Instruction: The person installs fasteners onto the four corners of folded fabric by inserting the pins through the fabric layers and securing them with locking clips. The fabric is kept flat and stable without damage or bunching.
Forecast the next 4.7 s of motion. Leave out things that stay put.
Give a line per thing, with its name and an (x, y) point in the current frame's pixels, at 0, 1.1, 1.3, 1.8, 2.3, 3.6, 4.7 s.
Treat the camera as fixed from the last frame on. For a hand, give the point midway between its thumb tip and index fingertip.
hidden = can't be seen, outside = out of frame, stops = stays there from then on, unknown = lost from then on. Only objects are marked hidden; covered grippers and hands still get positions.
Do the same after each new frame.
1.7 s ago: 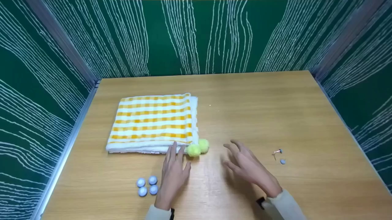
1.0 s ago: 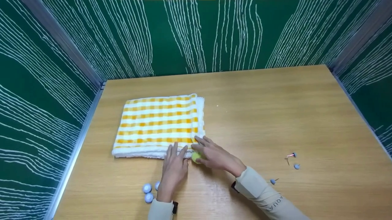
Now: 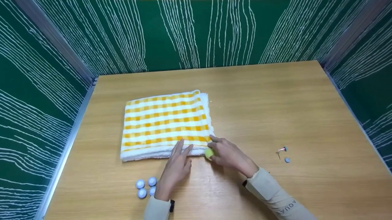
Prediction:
yellow checked folded fabric with pom-poms: (167, 126) (202, 135) (204, 136) (205, 141) (206, 145) stops
left hand: (199, 151) (190, 157) (192, 161) (192, 168) (192, 175) (254, 185) (262, 176)
right hand: (216, 150) (254, 163) (257, 167) (260, 172) (272, 179) (283, 184) (289, 191)

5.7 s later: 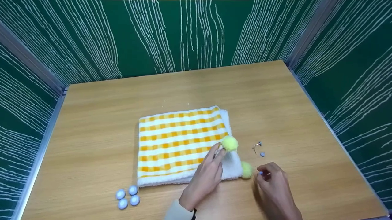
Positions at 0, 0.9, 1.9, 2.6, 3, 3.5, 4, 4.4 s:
pin with blue-gray head: (261, 174) (248, 155) (230, 152) (227, 151) (226, 150) hidden hidden hidden
left hand: (231, 154) (226, 146) (227, 147) (228, 149) (226, 148) (228, 149) stops
right hand: (266, 171) (255, 153) (236, 149) (230, 148) (233, 148) (229, 147) stops

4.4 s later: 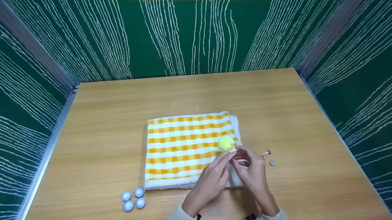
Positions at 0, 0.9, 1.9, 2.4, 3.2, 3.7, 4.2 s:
pale blue round locking clip: (140, 203) (140, 203) (140, 203) (143, 202) (150, 203) (153, 200) (162, 188)
left hand: (240, 158) (225, 170) (156, 191) (154, 201) (159, 202) (164, 198) (173, 186)

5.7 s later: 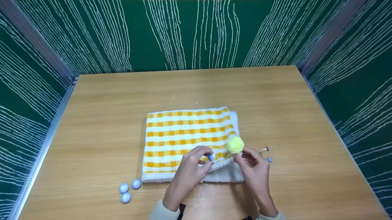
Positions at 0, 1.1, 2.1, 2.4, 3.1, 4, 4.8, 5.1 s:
pale blue round locking clip: (211, 157) (223, 153) (220, 148) (197, 129) (170, 130) hidden hidden hidden
left hand: (222, 158) (236, 153) (234, 146) (213, 127) (180, 126) (226, 152) (244, 173) (247, 178)
right hand: (245, 150) (243, 150) (244, 151) (247, 154) (259, 158) (269, 155) (281, 159) (280, 159)

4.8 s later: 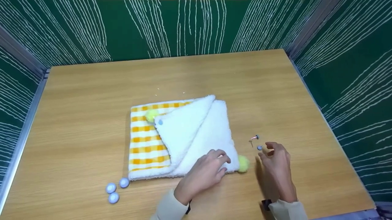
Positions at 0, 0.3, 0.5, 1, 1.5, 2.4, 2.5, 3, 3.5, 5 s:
pin with blue-gray head: (260, 148) (260, 148) (259, 147) (258, 149) (258, 149) (258, 154) (258, 155) (257, 159) (252, 161) (241, 156)
left hand: (235, 164) (238, 168) (239, 169) (240, 175) (240, 172) (237, 161) (237, 161) (238, 161) (238, 161) (239, 155)
right hand: (271, 147) (269, 146) (268, 146) (265, 147) (265, 148) (265, 153) (265, 154) (264, 158) (261, 161) (249, 155)

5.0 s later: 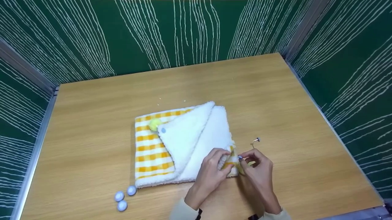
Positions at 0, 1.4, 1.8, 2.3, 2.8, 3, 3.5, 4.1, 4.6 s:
pin with blue-gray head: (240, 158) (237, 159) (232, 158) (231, 156) hidden hidden hidden hidden hidden
left hand: (240, 158) (233, 153) (232, 152) (234, 154) (234, 158) (233, 158) (230, 157) (211, 166) (186, 171)
right hand: (249, 157) (243, 158) (238, 156) (237, 154) (238, 154) (237, 152) (234, 153) stops

